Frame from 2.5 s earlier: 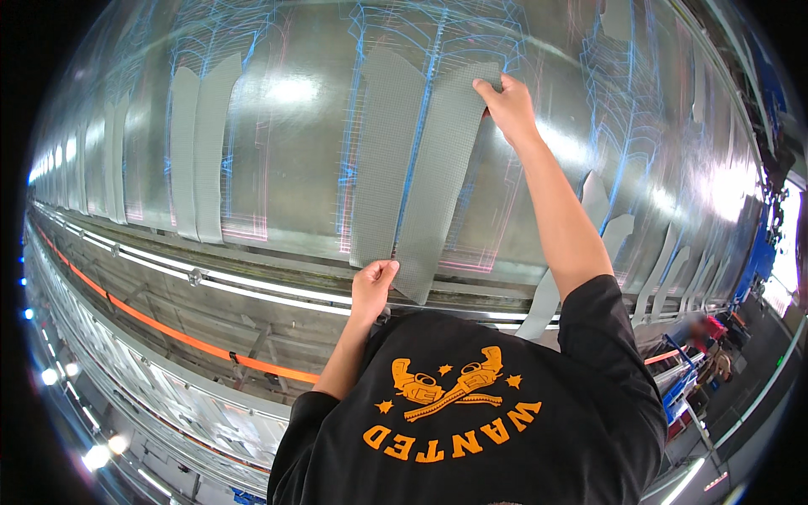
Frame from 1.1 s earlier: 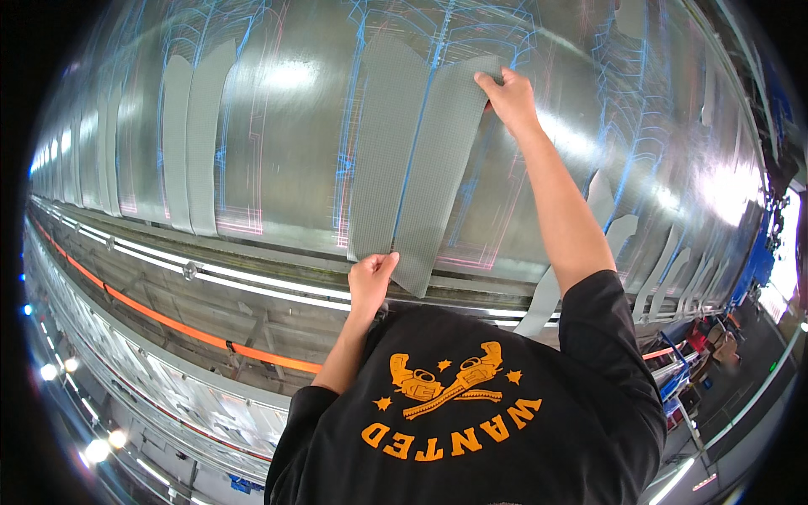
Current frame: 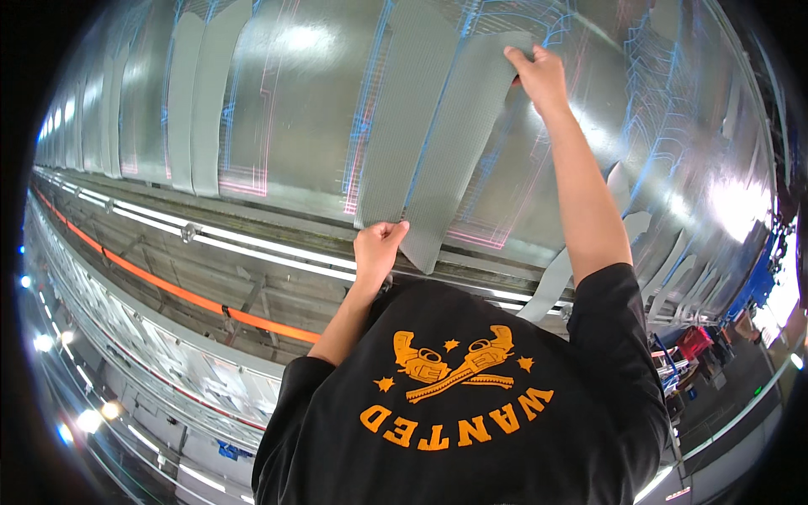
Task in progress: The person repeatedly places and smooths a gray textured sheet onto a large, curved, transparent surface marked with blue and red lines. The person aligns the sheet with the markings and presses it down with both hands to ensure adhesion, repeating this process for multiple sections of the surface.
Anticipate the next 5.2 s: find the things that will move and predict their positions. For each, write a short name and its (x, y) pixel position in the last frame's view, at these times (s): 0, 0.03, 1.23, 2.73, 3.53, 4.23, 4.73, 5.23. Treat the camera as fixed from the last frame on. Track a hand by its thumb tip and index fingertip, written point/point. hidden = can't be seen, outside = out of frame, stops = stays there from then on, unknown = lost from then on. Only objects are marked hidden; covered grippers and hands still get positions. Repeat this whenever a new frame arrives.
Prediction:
gray textured fabric strip: (454, 145) (454, 147) (454, 154) (451, 152) (502, 63) stops
gray textured fabric strip: (616, 192) (616, 192) (616, 192) (616, 192) (589, 295) (614, 301) (641, 261) (651, 246)
left hand: (404, 224)/(398, 236) (404, 224)/(398, 236) (404, 222)/(398, 238) (396, 234)/(395, 229) (441, 240)/(420, 231) (641, 173)/(631, 170) (648, 131)/(641, 117) (637, 123)/(636, 107)
right hand: (506, 48)/(509, 55) (506, 47)/(507, 55) (449, 79)/(466, 46) (413, 266)/(415, 242) (548, 270)/(556, 267) (582, 317)/(571, 309) (572, 275)/(563, 275) (573, 270)/(563, 266)

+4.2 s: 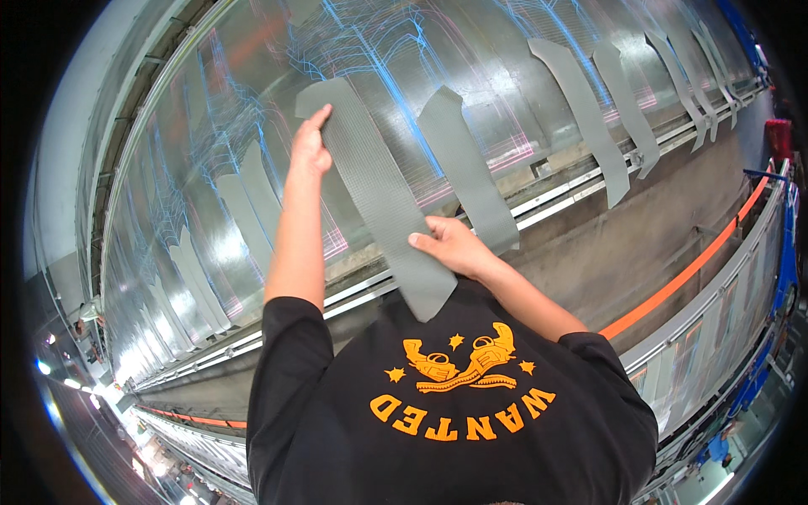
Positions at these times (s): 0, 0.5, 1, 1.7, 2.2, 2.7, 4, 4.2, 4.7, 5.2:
gray textured fabric strip: (379, 196) (393, 159) stops
left hand: (330, 106)/(340, 109) (336, 74)/(333, 73) (349, 74)/(344, 67) (353, 75)/(345, 69) (368, 75)/(358, 72) (366, 71)/(357, 74) (376, 75)/(356, 77) stops
right hand: (411, 237)/(407, 239) (434, 210)/(432, 218) (436, 205)/(432, 210) (436, 202)/(431, 207) (439, 206)/(434, 215) (439, 206)/(444, 223) (439, 208)/(434, 219) stops

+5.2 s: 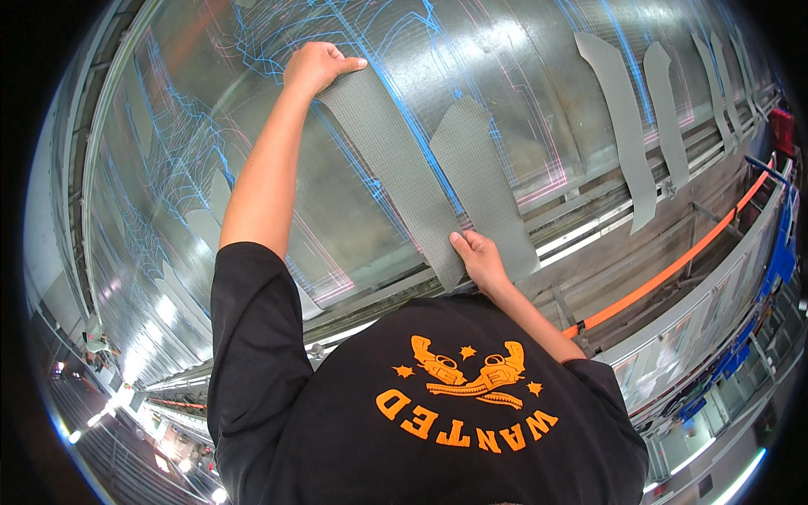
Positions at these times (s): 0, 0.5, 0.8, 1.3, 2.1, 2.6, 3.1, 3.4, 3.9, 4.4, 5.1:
gray textured fabric strip: (400, 170) (403, 171) (404, 169) (401, 170) (406, 179) (396, 161) (392, 150) (408, 157) (396, 149) stops
gray textured fabric strip: (482, 184) (482, 184) (482, 184) (482, 184) (482, 184) (482, 184) (482, 184) (482, 184) (499, 204) (497, 241) (485, 132)
left hand: (365, 67)/(337, 70) (366, 67)/(336, 69) (366, 66)/(334, 69) (365, 65)/(334, 69) (386, 81)/(356, 45) (454, 249)/(463, 221) (459, 234)/(432, 185) (390, 92)/(350, 65) (419, 170)/(384, 148) (516, 300)/(494, 300) (496, 247)/(495, 240)
right hand: (453, 235)/(451, 249) (460, 236)/(455, 249) (460, 232)/(458, 251) (460, 229)/(458, 249) (458, 227)/(458, 250) (469, 251)/(467, 261) (529, 263)/(522, 266) (550, 275)/(550, 270) (533, 274)/(527, 273) (556, 244)/(519, 277) (457, 12)/(458, 11)

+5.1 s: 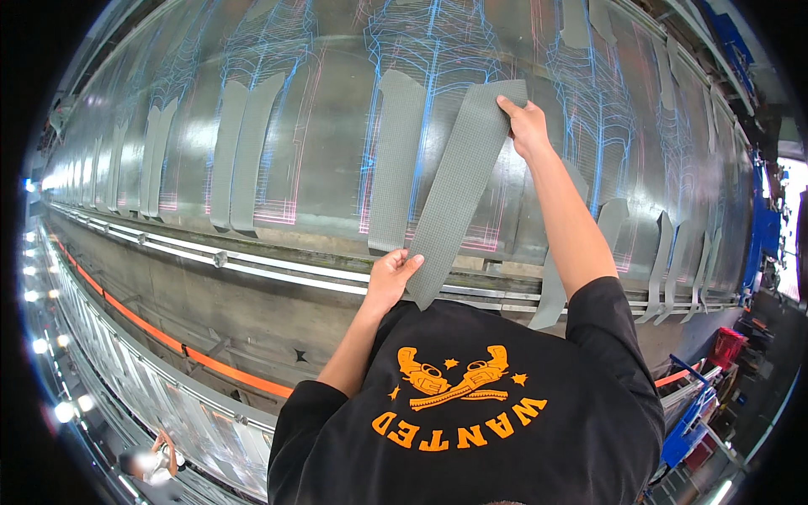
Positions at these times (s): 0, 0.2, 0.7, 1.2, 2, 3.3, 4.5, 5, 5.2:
gray textured fabric strip: (460, 189) (454, 181) (442, 176) stops
left hand: (419, 257)/(420, 257) (416, 256)/(418, 262) (411, 252)/(409, 266) stops
right hand: (499, 98)/(499, 99) (479, 94)/(480, 94) (459, 96)/(468, 99) (455, 98)/(465, 100) (454, 101)/(466, 103) (454, 100)/(465, 102) (420, 153)/(429, 122) (422, 137)/(429, 107) (418, 191)/(421, 157)

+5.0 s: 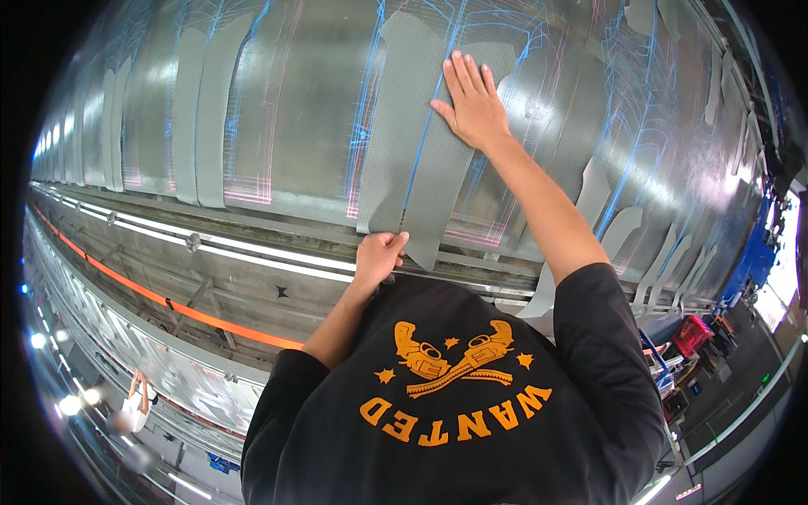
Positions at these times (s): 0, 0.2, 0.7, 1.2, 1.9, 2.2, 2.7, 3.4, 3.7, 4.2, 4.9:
gray textured fabric strip: (448, 151) (450, 153) (450, 157) (531, 89) stops
gray textured fabric strip: (588, 206) (588, 206) (588, 206) (588, 206) (612, 354) (594, 320) (624, 257) (639, 228) (648, 233) (640, 228) (636, 225)
left hand: (406, 235)/(400, 252) (406, 232)/(400, 250) (400, 239)/(396, 234) (410, 234)/(396, 235) (536, 259)/(523, 268) (600, 199)/(595, 202) (628, 129)/(617, 113) (618, 116)/(615, 102) (628, 134)/(617, 122) (624, 129)/(614, 111) (620, 129)/(611, 111)
right hand: (433, 103)/(446, 64) (420, 168)/(428, 127) (411, 270)/(409, 239) (502, 273)/(511, 262) (550, 319)/(540, 314) (564, 371)/(565, 366) (583, 304)/(573, 303) (570, 281)/(561, 279) (570, 284)/(560, 283) (567, 279)/(557, 282) (563, 277)/(552, 279)

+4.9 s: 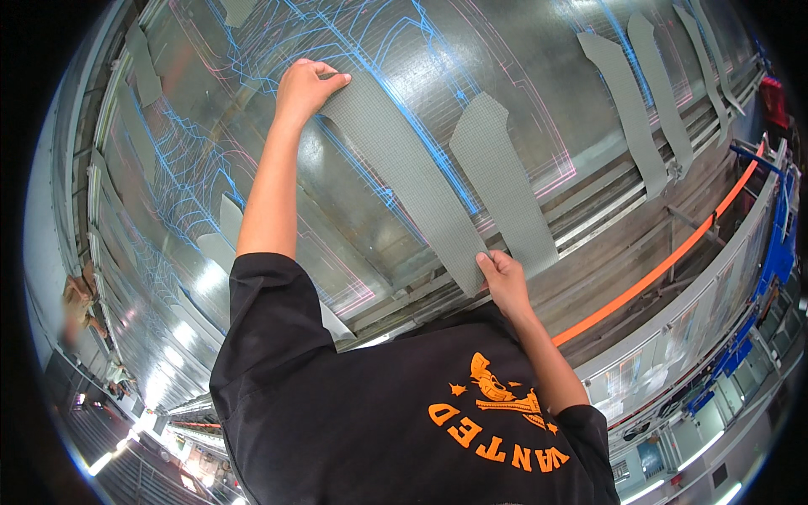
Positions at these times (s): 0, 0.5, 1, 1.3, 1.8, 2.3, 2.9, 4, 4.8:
gray textured fabric strip: (412, 175) (411, 176) (412, 176) (412, 177) (414, 175) (414, 176) (414, 175) (412, 174) (403, 160)
left hand: (350, 79)/(333, 77) (362, 77)/(333, 84) (360, 76)/(334, 84) (362, 76)/(334, 83) (362, 74)/(332, 83) (364, 74)/(334, 83) (364, 75)/(335, 83) (366, 75)/(331, 82) (474, 248)/(479, 207)

